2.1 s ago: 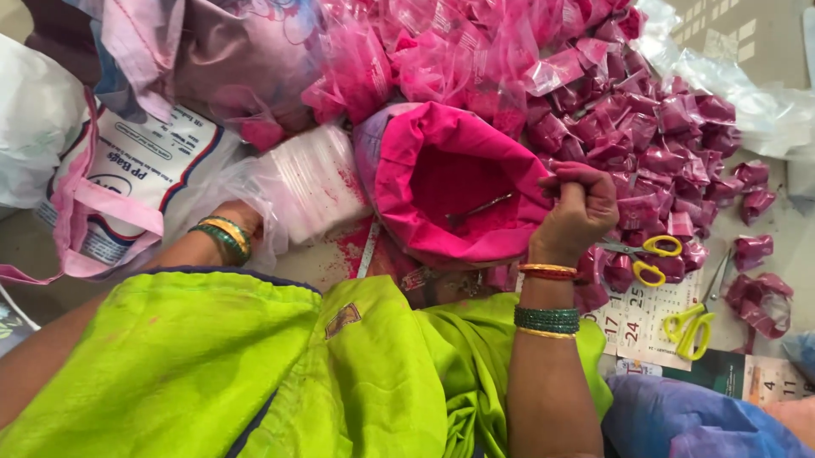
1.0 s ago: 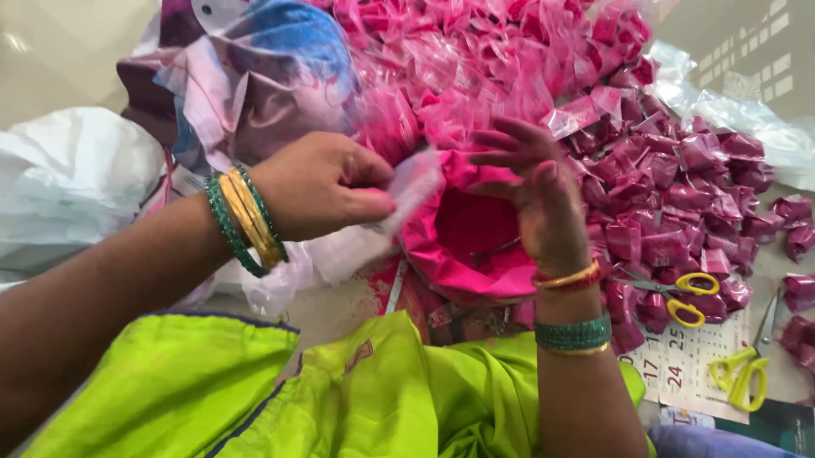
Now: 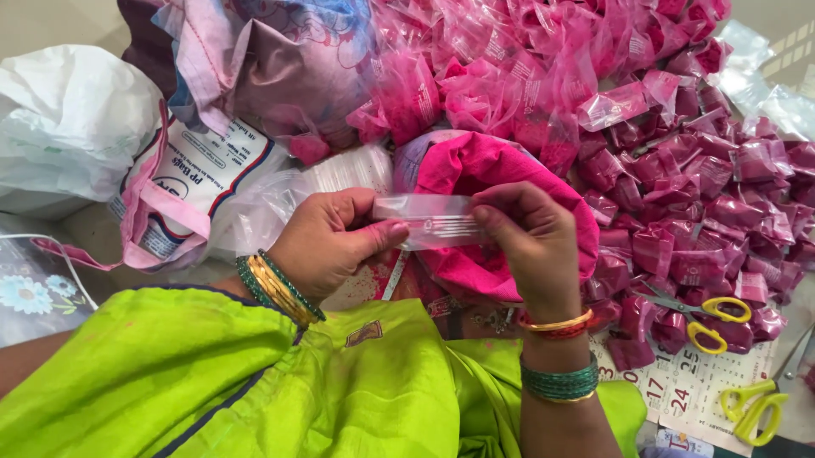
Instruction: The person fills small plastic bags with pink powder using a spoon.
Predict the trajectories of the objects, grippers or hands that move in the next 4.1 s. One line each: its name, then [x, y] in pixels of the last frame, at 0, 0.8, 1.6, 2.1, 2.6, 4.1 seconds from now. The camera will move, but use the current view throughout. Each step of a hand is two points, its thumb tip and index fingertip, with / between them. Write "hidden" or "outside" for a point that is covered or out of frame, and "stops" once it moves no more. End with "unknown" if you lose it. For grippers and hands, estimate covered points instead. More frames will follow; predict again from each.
small clear plastic bag: [428, 220] [403, 277] [391, 256] [400, 266] [412, 279] [411, 264]
left hand: [401, 226]/[398, 235] [400, 249]/[400, 267] [406, 275]/[397, 215] [389, 294]/[406, 238] [391, 309]/[416, 249] [406, 300]/[409, 246]
right hand: [481, 209]/[481, 198] [408, 285]/[407, 258] [398, 307]/[386, 292] [432, 317]/[410, 290] [549, 239]/[549, 229] [532, 193]/[532, 184]

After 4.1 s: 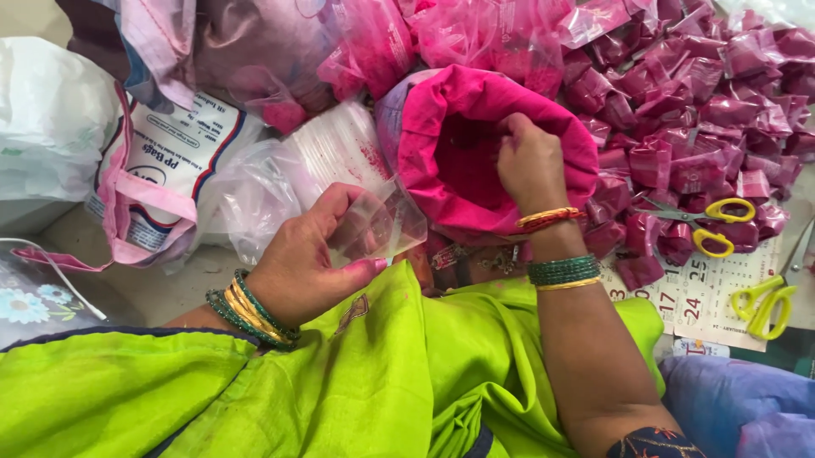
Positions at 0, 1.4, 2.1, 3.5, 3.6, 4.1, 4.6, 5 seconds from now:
small clear plastic bag: [379, 229] [378, 204] [384, 209] [362, 205] [359, 202] [357, 210] stops
metal spoon: hidden [463, 151] [479, 165] [487, 166] [474, 160] hidden hidden hidden
left hand: [379, 267]/[375, 209] [377, 250]/[368, 208] [380, 251]/[368, 207] [383, 239]/[366, 201] [380, 239]/[362, 201] [377, 245]/[357, 202] [380, 247]/[361, 203] [381, 252]/[364, 207]
right hand: [506, 134]/[505, 124] [482, 153]/[473, 144] [544, 162]/[529, 154] [517, 165]/[511, 156] [493, 161]/[488, 153] [481, 153]/[481, 141] [485, 156]/[483, 145] [463, 167]/[453, 160]

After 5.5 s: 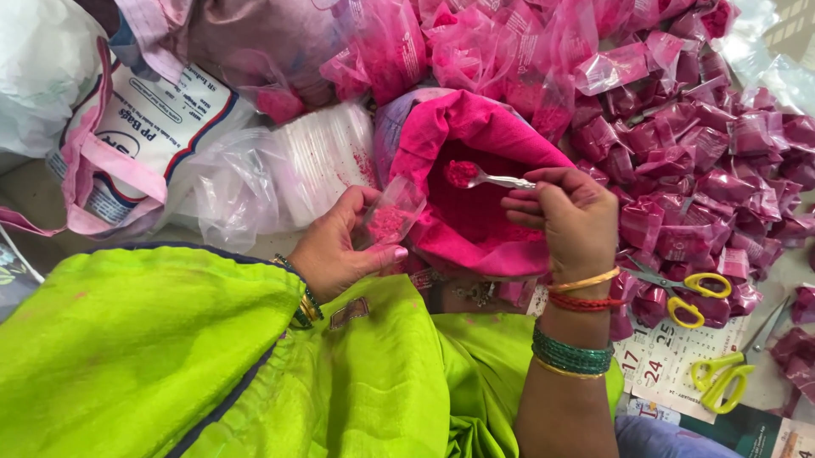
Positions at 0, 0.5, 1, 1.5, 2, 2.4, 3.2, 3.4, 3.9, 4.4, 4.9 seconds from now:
small clear plastic bag: [391, 215] [400, 215] [390, 225] [382, 220] [379, 218] [392, 241] [403, 237] [391, 243] [403, 242] [411, 227] [397, 221]
metal spoon: [500, 181] [495, 183] [425, 231] [521, 170] hidden hidden hidden hidden hidden hidden hidden
left hand: [402, 255]/[392, 210] [410, 252]/[399, 207] [406, 247]/[400, 211] [405, 257]/[394, 216] [401, 256]/[388, 216] [408, 284]/[403, 218] [383, 256]/[402, 240] [396, 283]/[385, 198] [402, 300]/[409, 220] [391, 285]/[403, 239] [388, 279]/[393, 234]
right hand: [543, 183]/[530, 175] [563, 183]/[546, 173] [463, 266]/[440, 238] [574, 184]/[573, 166] [514, 255]/[512, 247] [417, 269]/[413, 248] [434, 254]/[422, 238] [434, 252]/[423, 237] [456, 243]/[435, 237] [522, 223]/[547, 194] [506, 164]/[520, 170]

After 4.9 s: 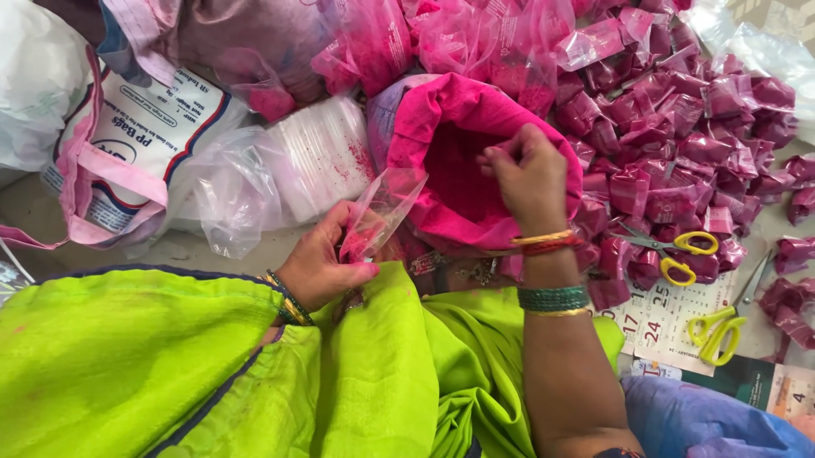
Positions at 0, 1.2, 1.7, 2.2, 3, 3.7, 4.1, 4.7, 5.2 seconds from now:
small clear plastic bag: [381, 214] [373, 211] [367, 213] [360, 203] [357, 205] [358, 208] [357, 216] [372, 217] [468, 136]
metal spoon: hidden [501, 155] [452, 179] [426, 185] hidden hidden hidden [534, 182] [538, 184]
pink cloth sack of powder: [478, 163] [478, 163] [478, 163] [478, 163] [478, 163] [478, 163] [478, 163] [475, 168] [498, 168]
left hand: [375, 273]/[378, 228] [366, 259]/[352, 216] [364, 258]/[337, 218] [365, 249]/[345, 214] [359, 251]/[340, 220] [357, 253]/[339, 223] [357, 258]/[341, 225] [368, 259]/[355, 228] [435, 186]/[425, 125]
right hand: [491, 148]/[505, 154] [561, 149]/[578, 152] [521, 159]/[535, 160] [458, 223]/[474, 236] [464, 149]/[463, 150] [492, 141]/[490, 127] [489, 188]/[488, 182] [533, 203]/[535, 198] [558, 160]/[564, 165]

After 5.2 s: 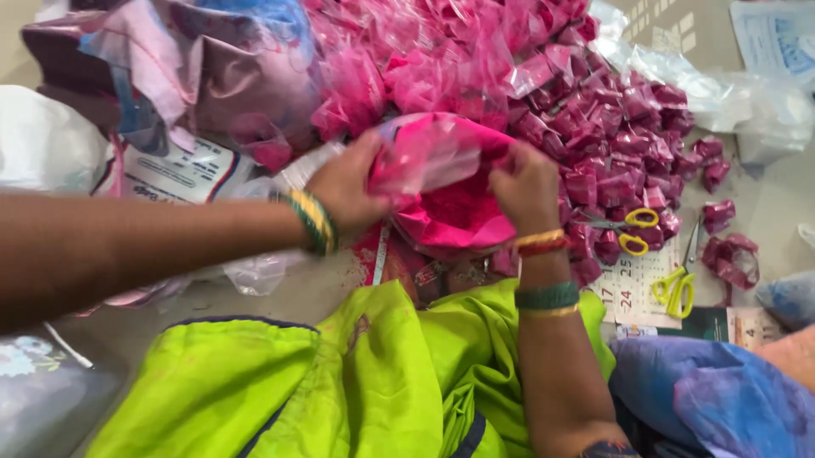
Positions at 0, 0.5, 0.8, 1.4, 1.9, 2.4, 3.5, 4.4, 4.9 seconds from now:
small clear plastic bag: [424, 159] [384, 201] [372, 224] [361, 216] [364, 215] [370, 220] [363, 214] [358, 221] [370, 210]
metal spoon: [487, 192] [490, 192] [474, 192] [464, 183] [461, 174] [448, 172] [459, 179] [446, 182] [458, 170]
pink cloth sack of powder: [452, 182] [448, 184] [424, 182] stops
left hand: [403, 203]/[387, 155] [375, 237]/[359, 208] [361, 256]/[347, 227] [354, 249]/[335, 221] [356, 251]/[338, 221] [362, 255]/[344, 226] [360, 259]/[357, 224] [370, 261]/[364, 229] [374, 254]/[362, 220]
right hand: [499, 170]/[504, 173] [506, 171]/[516, 173] [483, 174]/[494, 172] [471, 173]/[482, 168] [491, 157]/[504, 155] [489, 152]/[501, 149] [481, 169]/[491, 170] [478, 173]/[488, 169] [505, 159]/[514, 160]

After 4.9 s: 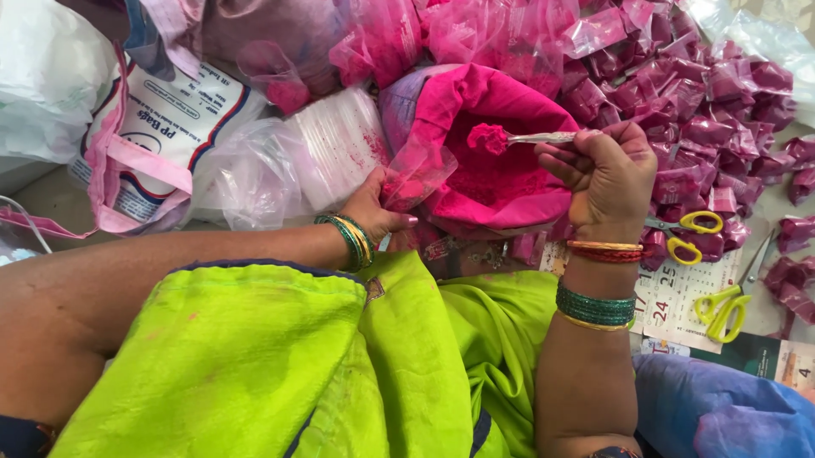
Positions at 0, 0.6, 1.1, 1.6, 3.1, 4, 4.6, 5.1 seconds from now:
small clear plastic bag: [416, 173] [421, 177] [423, 178] [433, 168] [429, 167] [420, 148] [406, 172] [406, 176]
metal spoon: [528, 139] [498, 146] [458, 178] [530, 131] hidden hidden hidden hidden
left hand: [416, 221]/[406, 182] [418, 224]/[407, 184] [427, 234]/[427, 182] [425, 227]/[433, 172] [398, 197]/[402, 180] [389, 174]/[393, 170] [360, 121]/[430, 161] [360, 122]/[421, 173]
right hand: [588, 131]/[599, 133] [548, 130]/[560, 130] [475, 200]/[484, 193] [587, 152]/[608, 158] [472, 163]/[457, 151] [465, 160]/[446, 146] [451, 171]/[435, 154] [455, 179]/[440, 163]

